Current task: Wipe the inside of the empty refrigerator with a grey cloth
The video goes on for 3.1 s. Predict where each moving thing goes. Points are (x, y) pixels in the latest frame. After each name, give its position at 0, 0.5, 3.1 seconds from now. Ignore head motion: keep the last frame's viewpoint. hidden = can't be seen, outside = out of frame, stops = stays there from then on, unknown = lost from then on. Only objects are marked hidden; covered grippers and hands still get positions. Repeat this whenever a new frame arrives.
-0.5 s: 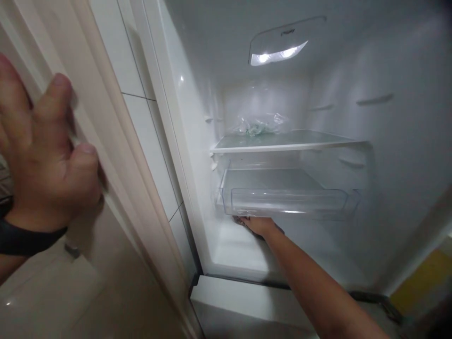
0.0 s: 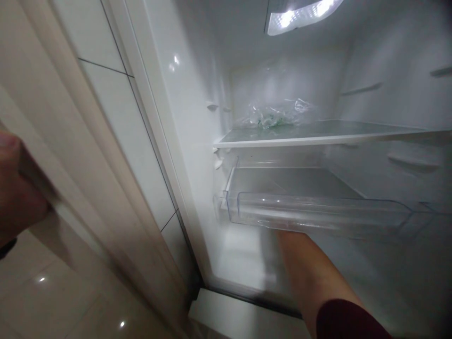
grey patterned cloth: hidden (239, 233) (236, 246)

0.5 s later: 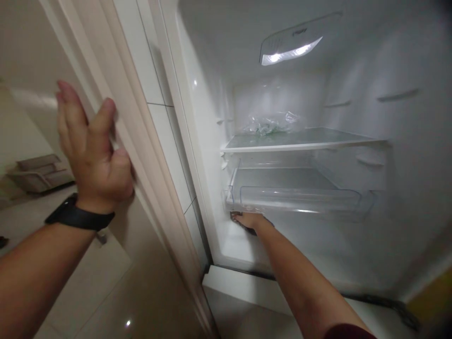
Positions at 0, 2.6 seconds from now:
grey patterned cloth: (242, 222) (240, 232)

